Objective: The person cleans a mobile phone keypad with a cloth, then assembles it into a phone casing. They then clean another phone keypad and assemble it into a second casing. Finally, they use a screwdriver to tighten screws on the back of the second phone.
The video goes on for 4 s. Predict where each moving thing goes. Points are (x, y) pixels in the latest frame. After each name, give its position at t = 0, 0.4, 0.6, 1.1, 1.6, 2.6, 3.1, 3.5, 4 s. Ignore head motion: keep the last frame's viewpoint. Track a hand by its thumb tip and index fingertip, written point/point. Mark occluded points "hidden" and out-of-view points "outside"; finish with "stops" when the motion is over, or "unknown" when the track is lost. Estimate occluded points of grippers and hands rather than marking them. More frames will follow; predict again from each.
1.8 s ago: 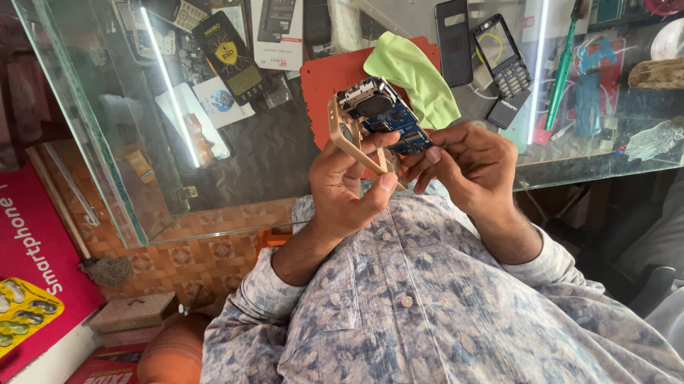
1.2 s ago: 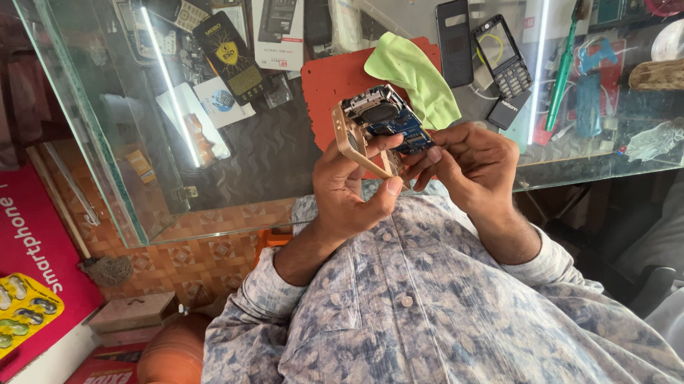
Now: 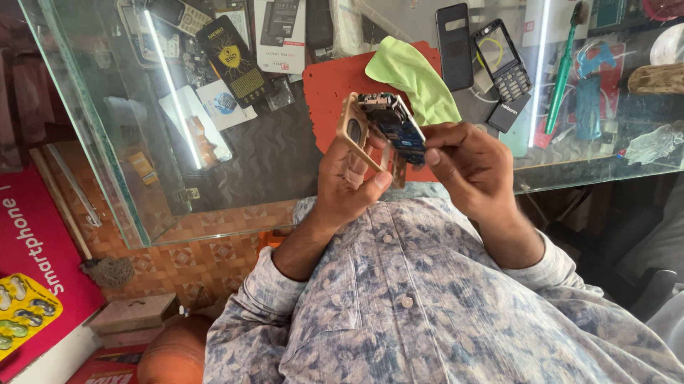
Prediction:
gold phone body with circuit board and screen: (383, 130) (379, 146) (381, 148) (379, 149) (376, 148) (383, 144) (369, 125) (366, 123) (363, 122)
left hand: (386, 175)/(378, 148) (389, 173)/(349, 117) (386, 174)/(336, 98) (387, 174)/(348, 106) (382, 165)/(344, 105) (361, 155)/(340, 91) (377, 141)/(369, 107) (373, 139)/(367, 103) (372, 137)/(364, 102)
right hand: (433, 153)/(431, 146) (418, 170)/(418, 153) (412, 175)/(403, 151) (405, 176)/(391, 163) (404, 193)/(397, 157) (416, 164)/(414, 136) (402, 160)/(408, 144) (489, 94)/(532, 57) (493, 92)/(523, 64)

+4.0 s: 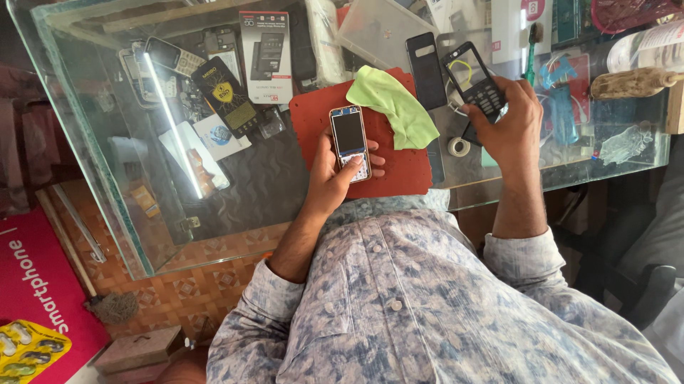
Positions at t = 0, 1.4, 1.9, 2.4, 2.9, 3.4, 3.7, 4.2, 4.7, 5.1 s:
gold phone body with circuit board and screen: (349, 143) (337, 146) (329, 114) (326, 112) stops
black phone front cover with keypad: (474, 82) (407, 142) (384, 167) (384, 167) (385, 160) (396, 153) (392, 154) (394, 155) (392, 154) (385, 155)
light green cloth: (393, 103) (393, 103) (389, 97) (387, 96) (418, 169) (378, 148) (377, 151) (377, 156) (381, 162) (391, 148)
left hand: (360, 157)/(350, 124) (342, 157)/(331, 124) (324, 135)/(314, 97) (339, 147)/(326, 113) (379, 180)/(361, 139) (377, 169)/(362, 135) (378, 169)/(362, 133) (377, 173)/(358, 135) stops
right hand: (469, 108)/(493, 82) (419, 142)/(427, 124) (402, 119)/(413, 101) (410, 98)/(416, 94) (412, 163)/(414, 156) (386, 170)/(372, 153) (388, 170)/(380, 148) (388, 173)/(367, 162) (385, 183)/(376, 168) (388, 155)/(385, 140)

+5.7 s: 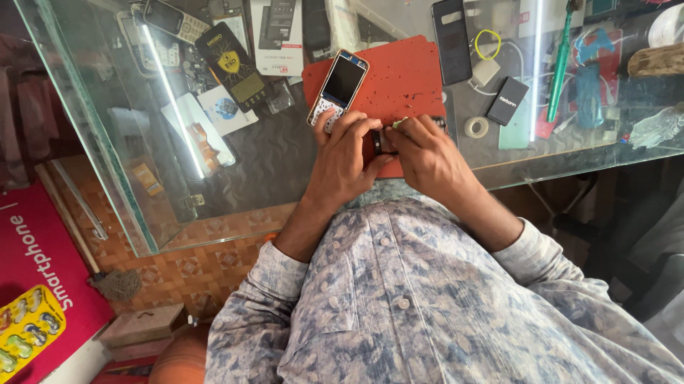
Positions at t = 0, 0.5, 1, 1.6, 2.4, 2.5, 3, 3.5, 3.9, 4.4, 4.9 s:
black phone front cover with keypad: (406, 135) (405, 138) (422, 156) (416, 142) (393, 140) (393, 140) (402, 134) (392, 139) (396, 142) (414, 147) (436, 106)
light green cloth: (399, 125) (459, 147) (474, 169) (476, 150) (395, 140) (391, 142) (376, 136) (388, 133) (392, 132) (560, 80) (560, 80)
left hand: (392, 155)/(376, 122) (380, 141)/(372, 141) (335, 134)/(336, 114) (345, 142)/(342, 117) (382, 161)/(365, 123) (378, 160)/(363, 123) (378, 158)/(359, 124) (379, 155)/(369, 122) (379, 157)/(370, 126) (379, 171)/(361, 138) (355, 114)/(313, 64)
right hand: (405, 150)/(397, 141) (428, 148)/(436, 122) (450, 151)/(454, 152) (440, 149)/(447, 140) (381, 147)/(398, 130) (378, 157)/(391, 136) (388, 161)/(376, 150) (394, 153)/(387, 139) (396, 155)/(392, 145) (495, 103)/(496, 87) (460, 117)/(459, 100)

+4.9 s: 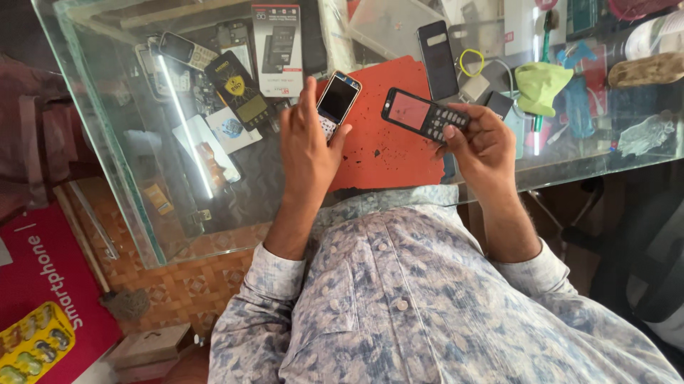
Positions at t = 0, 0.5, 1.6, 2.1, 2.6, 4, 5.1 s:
gold phone body with circuit board and screen: (333, 106) (349, 138) (381, 156) (389, 158) (417, 180) (397, 162) (361, 124)
black phone front cover with keypad: (425, 116) (425, 114) (387, 157) (393, 156) (422, 184) hidden hidden
left hand: (351, 126)/(309, 81) (366, 149)/(348, 120) (355, 137)/(393, 119) (383, 152)/(401, 136) (405, 189)/(413, 173) (380, 190)/(384, 177) (408, 119)/(406, 115)
right hand: (449, 126)/(448, 110) (444, 143)/(452, 142) (380, 200)/(396, 124) (384, 198)/(402, 123) (420, 192)/(419, 167) (419, 156)/(418, 130) (569, 91)/(578, 77)

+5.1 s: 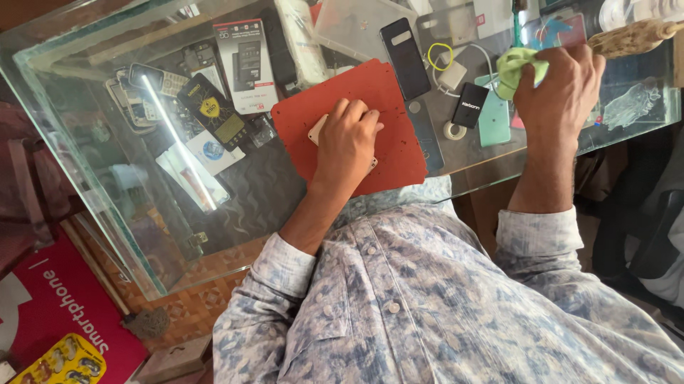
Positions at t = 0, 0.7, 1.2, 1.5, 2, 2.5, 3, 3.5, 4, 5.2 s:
gold phone body with circuit board and screen: (331, 137) (350, 154) (341, 156) (347, 158) (369, 162) (368, 159) (368, 159) (367, 163) (366, 164) (378, 158)
orange screwdriver: hidden hidden (560, 12) (403, 128) (408, 148) (383, 174) (365, 181) (348, 155) (348, 153) (338, 164)
left hand: (379, 125)/(375, 120) (348, 134)/(343, 128) (323, 153)/(316, 147) (325, 160)/(319, 155) (347, 174)/(331, 160) (354, 178)/(332, 161) (347, 172)/(327, 156) (327, 171)/(320, 146) (344, 172)/(318, 147) (358, 176)/(319, 146)
right hand: (537, 75)/(544, 60) outside (609, 0)/outside (412, 125)/(419, 121) (405, 155)/(433, 146) (379, 182)/(405, 173) (365, 179)/(374, 180) (355, 161)/(355, 152) (349, 161)/(357, 151) (342, 164)/(345, 161)

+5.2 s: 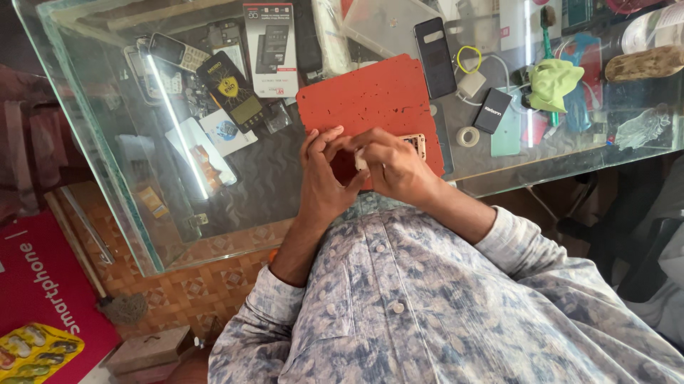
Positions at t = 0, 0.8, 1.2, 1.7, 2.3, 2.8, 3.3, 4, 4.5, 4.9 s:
gold phone body with circuit board and screen: (395, 150) (393, 144) (395, 140) (396, 139) (397, 137) (382, 129) stops
orange screwdriver: (355, 153) (353, 152) (352, 153) (353, 153) (354, 146) (470, 53) (462, 66) (397, 161) (429, 173) (420, 175)
left hand: (371, 168)/(335, 133) (372, 167)/(335, 135) (368, 164)/(338, 137) (363, 159)/(339, 135) (365, 157)/(338, 132) (362, 147)/(335, 124) (362, 160)/(349, 150) (377, 178)/(376, 171) (382, 171)/(376, 164) (383, 174)/(378, 167)
right hand: (359, 154)/(363, 151) (363, 161)/(363, 157) (358, 163)/(357, 157) (360, 165)/(354, 158) (358, 147)/(358, 148) (466, 58)/(470, 51) (458, 76)/(466, 76) (387, 174)/(389, 168) (422, 175)/(462, 166) (413, 179)/(451, 174)

